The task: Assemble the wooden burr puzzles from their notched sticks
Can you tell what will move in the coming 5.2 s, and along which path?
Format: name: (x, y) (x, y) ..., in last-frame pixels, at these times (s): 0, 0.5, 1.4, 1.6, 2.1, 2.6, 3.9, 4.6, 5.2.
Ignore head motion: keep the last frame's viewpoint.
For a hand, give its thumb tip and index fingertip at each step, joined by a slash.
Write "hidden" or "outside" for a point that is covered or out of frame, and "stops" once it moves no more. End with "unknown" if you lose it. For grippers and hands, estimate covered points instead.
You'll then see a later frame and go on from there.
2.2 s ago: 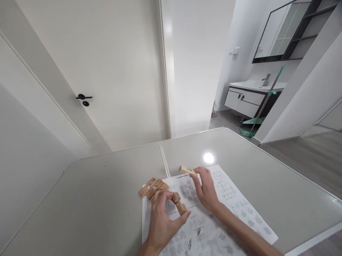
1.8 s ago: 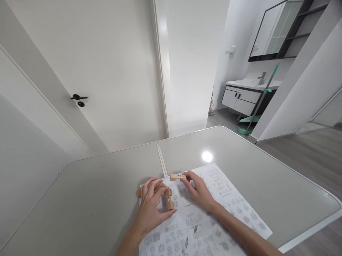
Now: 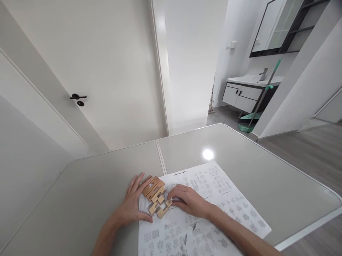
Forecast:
dark slotted wooden slat: (147, 182) (147, 182) (144, 184) (144, 184) (144, 184) (144, 184) (148, 182) (149, 179) (151, 176)
light notched wooden stick: (157, 205) (161, 200) stops
left hand: (152, 220)/(152, 179) (155, 204)/(152, 178) (132, 183)/(135, 176) (134, 183)/(136, 176) (135, 183)/(137, 176) (136, 183)/(138, 176) (141, 182)/(140, 175) (155, 185)/(150, 171) (155, 186)/(153, 172)
right hand: (171, 204)/(168, 202) (173, 200)/(171, 198) (180, 179)/(181, 182) (180, 178)/(182, 182) (181, 178)/(182, 183) (180, 180)/(183, 189) stops

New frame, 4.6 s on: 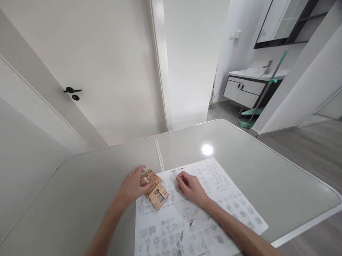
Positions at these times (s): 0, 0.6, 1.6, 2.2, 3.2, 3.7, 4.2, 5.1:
dark slotted wooden slat: (146, 176) (148, 173) (148, 175) (148, 174) (147, 172) (143, 168) (134, 161) (180, 165)
dark slotted wooden slat: (151, 180) (151, 178) (150, 179) (151, 178) (150, 177) (145, 172) (137, 162) (184, 169)
dark slotted wooden slat: (153, 185) (153, 185) (154, 184) (154, 184) (154, 182) (150, 175) (143, 164) (194, 169)
left hand: (151, 182)/(147, 168) (152, 183)/(150, 169) (152, 183)/(152, 173) (151, 184)/(148, 180) (150, 182)/(147, 179) (147, 177)/(142, 176) (138, 157)/(145, 163) (185, 165)/(183, 166)
right hand: (177, 177)/(180, 185) (177, 177)/(180, 185) (176, 178)/(179, 185) (176, 178)/(179, 186) (176, 178)/(179, 185) (176, 178)/(179, 185) (176, 177)/(179, 185) (188, 162)/(179, 161)

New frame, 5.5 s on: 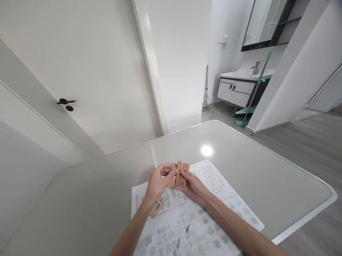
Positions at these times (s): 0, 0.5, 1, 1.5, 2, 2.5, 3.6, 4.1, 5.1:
dark slotted wooden slat: (173, 173) (172, 183) (162, 184) (159, 191) (166, 192) (167, 192) (168, 183) (169, 181) (166, 180)
dark slotted wooden slat: (178, 174) (180, 172) (176, 182) (180, 174) (176, 183) (172, 180) (171, 174) (164, 181) (165, 184)
dark slotted wooden slat: (184, 175) (187, 169) (178, 185) (173, 195) (173, 195) hidden hidden hidden hidden
left hand: (177, 169)/(174, 169) (172, 175)/(174, 184) (167, 184)/(168, 189) (166, 186)/(169, 185) (172, 189)/(172, 192) (173, 189)/(171, 193) (164, 186)/(169, 188) (165, 186)/(168, 195) (165, 186)/(169, 193)
right hand: (180, 169)/(175, 170) (180, 167)/(183, 178) (176, 183)/(176, 185) (177, 176)/(180, 183) (179, 172)/(170, 185) (173, 184)/(166, 179) (177, 181)/(169, 169) (171, 190)/(162, 178) (173, 189)/(168, 184)

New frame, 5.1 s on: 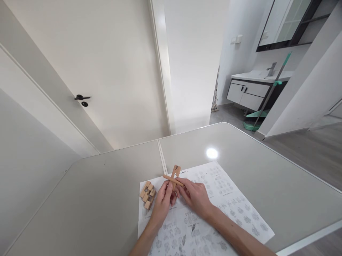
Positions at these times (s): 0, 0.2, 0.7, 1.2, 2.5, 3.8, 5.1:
dark slotted wooden slat: (175, 176) (175, 176) (175, 177) (175, 177) (167, 175) (168, 176) (171, 179)
dark slotted wooden slat: hidden hidden hidden hidden (172, 189) (181, 180) (178, 184)
left hand: (173, 182)/(177, 189) (174, 183)/(177, 190) (174, 184)/(178, 190) (175, 185)/(178, 191) (169, 182)/(173, 182) (173, 184)/(176, 188) (176, 187)/(181, 189)
right hand: (181, 186)/(176, 181) (181, 185)/(176, 181) (183, 186)/(177, 181) (183, 187)/(177, 182) (179, 190)/(182, 191) (190, 172)/(188, 175) (185, 176)/(184, 183)

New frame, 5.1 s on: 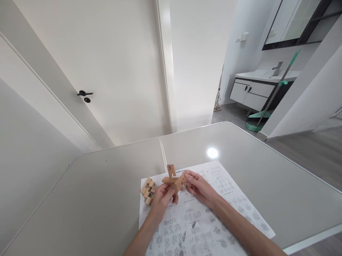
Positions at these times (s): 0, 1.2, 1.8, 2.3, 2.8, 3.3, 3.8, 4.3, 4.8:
dark slotted wooden slat: (173, 176) (175, 180) (176, 182) (178, 176) (174, 179) (194, 161) (206, 160) stops
dark slotted wooden slat: (170, 181) (174, 184) (180, 187) (175, 177) (175, 177) (196, 159) (209, 160) stops
dark slotted wooden slat: (181, 181) (180, 185) (177, 190) (181, 184) (176, 177) (193, 159) (205, 158) stops
left hand: (177, 184)/(182, 186) (183, 190)/(186, 201) (186, 192)/(189, 202) (181, 187)/(186, 196) (168, 181)/(169, 194) (168, 179)/(169, 193) (170, 181)/(170, 195) (155, 178)/(155, 193) (145, 171)/(151, 170)
right hand: (187, 174)/(185, 180) (184, 176)/(183, 183) (183, 178)/(183, 185) (185, 175)/(186, 181) (181, 185)/(185, 189) (195, 164)/(197, 171) (205, 161)/(205, 167) (195, 164)/(196, 172) (184, 172)/(189, 180)

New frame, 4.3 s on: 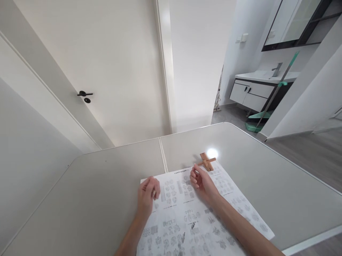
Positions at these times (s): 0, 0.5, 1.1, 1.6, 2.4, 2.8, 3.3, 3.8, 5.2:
light notched wooden stick: (146, 185) (148, 183) (161, 188) (160, 187) (165, 187) (160, 187) (158, 181) (161, 183) (156, 184)
light notched wooden stick: (149, 190) (150, 191) (164, 192) (168, 189) (168, 189) (168, 189) (168, 189) (168, 189) (169, 200)
light notched wooden stick: (151, 196) (152, 197) (168, 199) (168, 199) (171, 199) (169, 202) (176, 182) (179, 176) (178, 193)
left hand: (155, 178)/(154, 194) (144, 171)/(151, 170) (161, 176)/(168, 177) (157, 178)/(160, 177) (163, 194)/(168, 181) (159, 192)/(167, 180) (158, 179)/(160, 182) (160, 180)/(161, 183) (172, 183)/(170, 190)
right hand: (194, 164)/(196, 173) (184, 173)/(188, 181) (191, 169)/(196, 160) (180, 183)/(181, 179) (179, 200)/(175, 192) (175, 203)/(175, 198) (179, 183)/(182, 184) (182, 177)/(185, 180) (175, 193)/(176, 189)

